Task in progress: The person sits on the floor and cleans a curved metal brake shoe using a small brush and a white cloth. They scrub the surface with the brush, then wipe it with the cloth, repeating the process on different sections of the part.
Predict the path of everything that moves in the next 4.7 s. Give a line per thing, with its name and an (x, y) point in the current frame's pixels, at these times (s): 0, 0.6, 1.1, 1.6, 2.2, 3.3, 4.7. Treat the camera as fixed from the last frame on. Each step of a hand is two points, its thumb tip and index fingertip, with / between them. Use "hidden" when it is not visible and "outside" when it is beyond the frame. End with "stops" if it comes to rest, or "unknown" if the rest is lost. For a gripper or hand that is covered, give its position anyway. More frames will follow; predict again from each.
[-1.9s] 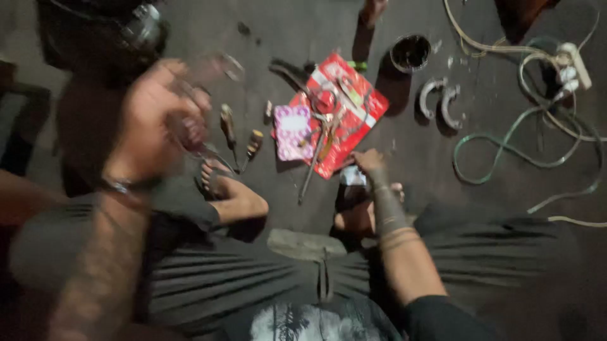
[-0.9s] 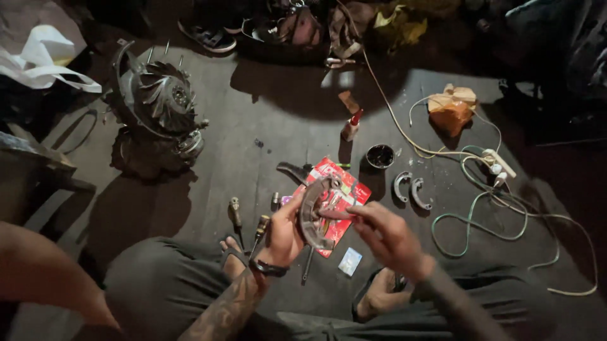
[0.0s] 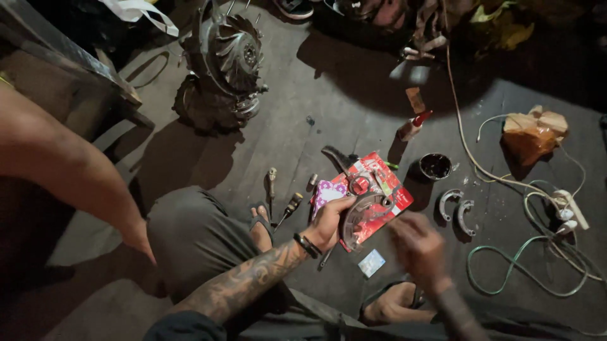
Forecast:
curved metal brake shoe: (356, 212) (351, 212) (349, 211) (354, 219) (353, 220) (359, 225) (347, 224)
small flat file-like hand tool: (384, 223) (368, 231) (366, 242) (367, 232) (364, 233) (387, 217) (382, 216)
left hand: (352, 198)/(363, 204) (350, 198)/(360, 205) (347, 198)/(355, 206) (354, 206)/(366, 204) (355, 208)/(365, 208) (363, 207)/(368, 212) (347, 208)/(352, 213)
right hand: (394, 229)/(389, 221) (375, 240)/(370, 234) (381, 248)/(375, 239) (380, 240)/(375, 232) (381, 242)/(376, 233) (403, 223)/(399, 217) (396, 230)/(393, 221)

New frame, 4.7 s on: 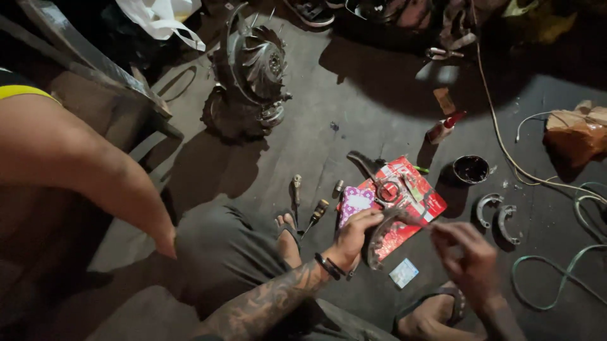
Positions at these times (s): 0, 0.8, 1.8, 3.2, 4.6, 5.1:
curved metal brake shoe: (380, 232) (396, 225) (386, 233) (391, 235) (379, 239) (381, 236)
small flat file-like hand tool: (419, 224) (428, 227) (411, 232) (431, 220) (409, 233) (403, 238)
left hand: (380, 215)/(385, 220) (388, 240)/(389, 227) (398, 244)/(391, 234) (396, 237)/(399, 226) (390, 232)/(394, 230) (390, 232)/(392, 230)
right hand: (436, 239)/(432, 229) (441, 237)/(434, 230) (427, 245)/(420, 232) (444, 226)/(442, 221) (420, 233)/(423, 232) (412, 240)/(414, 237)

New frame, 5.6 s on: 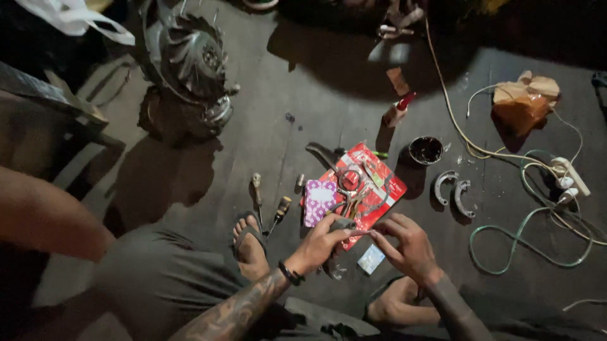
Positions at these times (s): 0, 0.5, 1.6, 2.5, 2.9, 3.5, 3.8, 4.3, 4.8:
right hand: (371, 233)/(374, 231) (379, 228)/(379, 227) (362, 236)/(362, 236) (365, 228)/(369, 228) (371, 226)/(378, 227) (367, 225)/(374, 226) (360, 233)/(364, 231) (369, 225)/(373, 227) (363, 227)/(368, 230)

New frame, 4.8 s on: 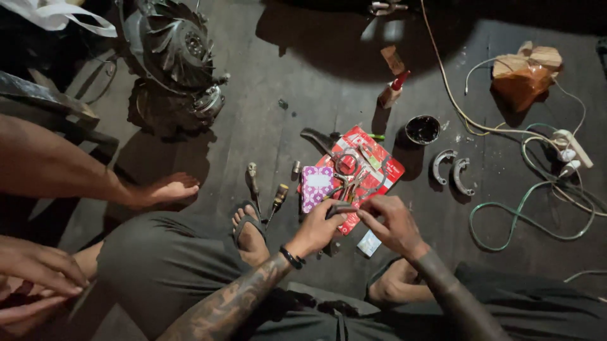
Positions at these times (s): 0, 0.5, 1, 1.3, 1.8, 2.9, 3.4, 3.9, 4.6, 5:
curved metal brake shoe: (335, 216) (339, 221) (338, 212) (343, 216) (343, 211) (331, 228) (337, 221) (334, 210) (352, 219) (366, 213)
small flat file-like hand tool: (351, 209) (373, 198) (354, 200) (355, 205) (356, 215) (346, 215) (360, 211) (362, 220) (368, 222) (384, 215)
left hand: (347, 216)/(346, 206) (345, 217)/(347, 209) (353, 218)/(345, 193) (353, 218)/(348, 197) (348, 209)/(342, 188) (337, 213)/(336, 203) (345, 214)/(344, 204) (336, 198)/(319, 185) (264, 143)/(254, 133) (197, 79)/(162, 73)
right hand: (357, 212)/(362, 215) (380, 201)/(387, 205) (346, 223)/(351, 211) (345, 227)/(349, 215) (345, 230)/(350, 224) (352, 219)/(367, 230) (364, 216)/(373, 228) (352, 238)/(352, 229) (368, 233)/(367, 235) (381, 226)/(382, 232)

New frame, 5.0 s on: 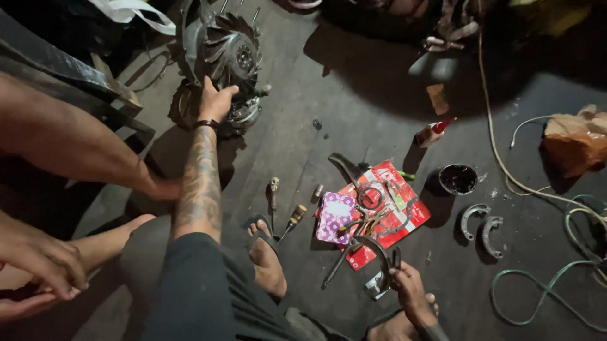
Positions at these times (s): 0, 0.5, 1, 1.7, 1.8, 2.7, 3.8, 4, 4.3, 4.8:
curved metal brake shoe: (377, 252) (385, 254) (385, 248) (361, 260) (359, 264) (351, 266) stops
small flat file-like hand tool: (396, 259) (403, 259) (403, 253) (363, 294) (358, 294) (367, 260) (370, 257) (384, 249) (379, 251) (380, 251)
left hand: (236, 88)/(205, 76) (219, 85)/(222, 88) (230, 91)/(224, 83) (367, 256)/(368, 261) (368, 258)/(373, 259) (358, 249)/(363, 255) (357, 251)/(365, 253) stops
right hand: (391, 269)/(391, 276) (397, 271)/(397, 277) (395, 266)/(396, 272) (362, 296)/(370, 302) (351, 297)/(363, 299) (371, 268)/(374, 272) (375, 267)/(380, 275) (389, 256)/(392, 264) (384, 258)/(387, 268) (385, 259)/(388, 268)

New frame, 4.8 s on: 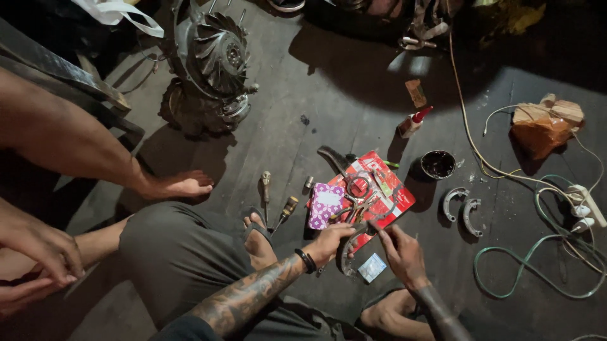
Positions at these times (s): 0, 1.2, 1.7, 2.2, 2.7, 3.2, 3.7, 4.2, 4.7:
small flat file-like hand tool: (376, 226) (364, 233) (377, 224) (364, 234) (375, 225) (364, 233) (374, 228) (363, 238) (373, 228)
right hand: (381, 232)/(385, 242) (370, 240)/(376, 249) (385, 231)/(386, 239) (369, 241)/(375, 251) (382, 232)/(389, 244) (370, 240)/(374, 249) (381, 233)/(391, 248) (367, 245)/(372, 251) (378, 236)/(382, 244)

